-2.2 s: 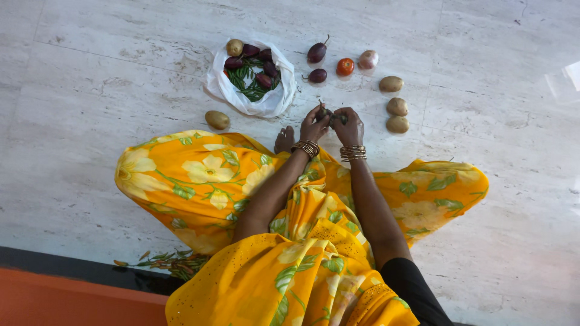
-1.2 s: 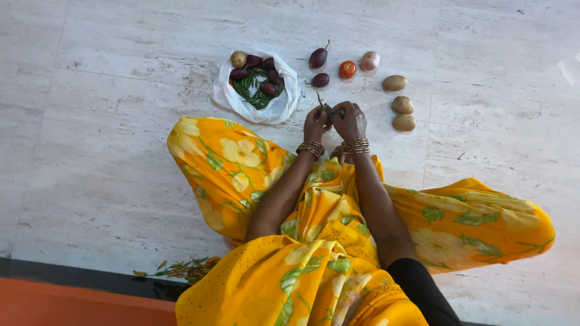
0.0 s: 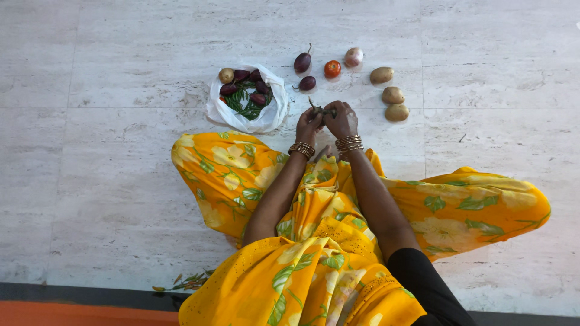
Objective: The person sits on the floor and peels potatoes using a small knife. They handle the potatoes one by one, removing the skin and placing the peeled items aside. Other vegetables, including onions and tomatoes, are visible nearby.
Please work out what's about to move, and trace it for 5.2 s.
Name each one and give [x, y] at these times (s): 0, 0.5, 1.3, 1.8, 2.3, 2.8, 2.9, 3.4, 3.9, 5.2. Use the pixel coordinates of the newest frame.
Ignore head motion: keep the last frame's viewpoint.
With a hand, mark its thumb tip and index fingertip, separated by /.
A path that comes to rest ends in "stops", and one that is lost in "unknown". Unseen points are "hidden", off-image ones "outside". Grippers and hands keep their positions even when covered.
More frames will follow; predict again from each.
small purple eggplant with long stem: [316, 115] [318, 116] [318, 116] [318, 119] [317, 118] [318, 120] [316, 119] [315, 119] [316, 123] [309, 135]
small dark green knife: [330, 112] [331, 113] [332, 112] [333, 114] [331, 114] [332, 114] [331, 115] [329, 119] [331, 120] [323, 134]
left hand: [319, 113]/[316, 106] [322, 115]/[319, 104] [321, 113]/[317, 105] [317, 112]/[319, 110] [320, 114]/[319, 109] [318, 114]/[314, 109] [314, 112]/[315, 109] [305, 114]/[315, 111] [308, 115]/[316, 115] [299, 129]/[304, 125]
right hand: [328, 114]/[329, 109] [330, 114]/[330, 109] [328, 115]/[329, 110] [329, 116]/[331, 111] [328, 116]/[330, 111] [328, 115]/[331, 111] [327, 116]/[329, 111] [325, 122]/[327, 116] [326, 121]/[328, 116] [319, 133]/[321, 128]

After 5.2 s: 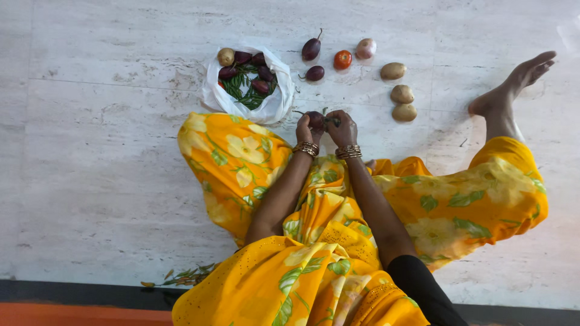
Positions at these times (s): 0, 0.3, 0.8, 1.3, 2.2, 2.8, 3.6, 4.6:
small purple eggplant with long stem: [314, 120] [313, 129] [305, 138] [307, 132] [318, 138] [320, 141] [323, 144] [323, 146]
small dark green knife: [333, 120] [330, 133] [322, 136] [325, 132] [336, 140] [338, 143] stops
left hand: [305, 114]/[308, 110] [305, 121]/[308, 119] [300, 127]/[302, 124] [305, 126]/[303, 120] [314, 132]/[315, 129] [320, 134]/[320, 131] [328, 141]/[323, 132] [327, 140]/[327, 136]
right hand: [329, 120]/[331, 115] [325, 132]/[329, 129] [317, 135]/[320, 132] [320, 134]/[323, 127] [334, 141]/[334, 134] [334, 144]/[336, 138] stops

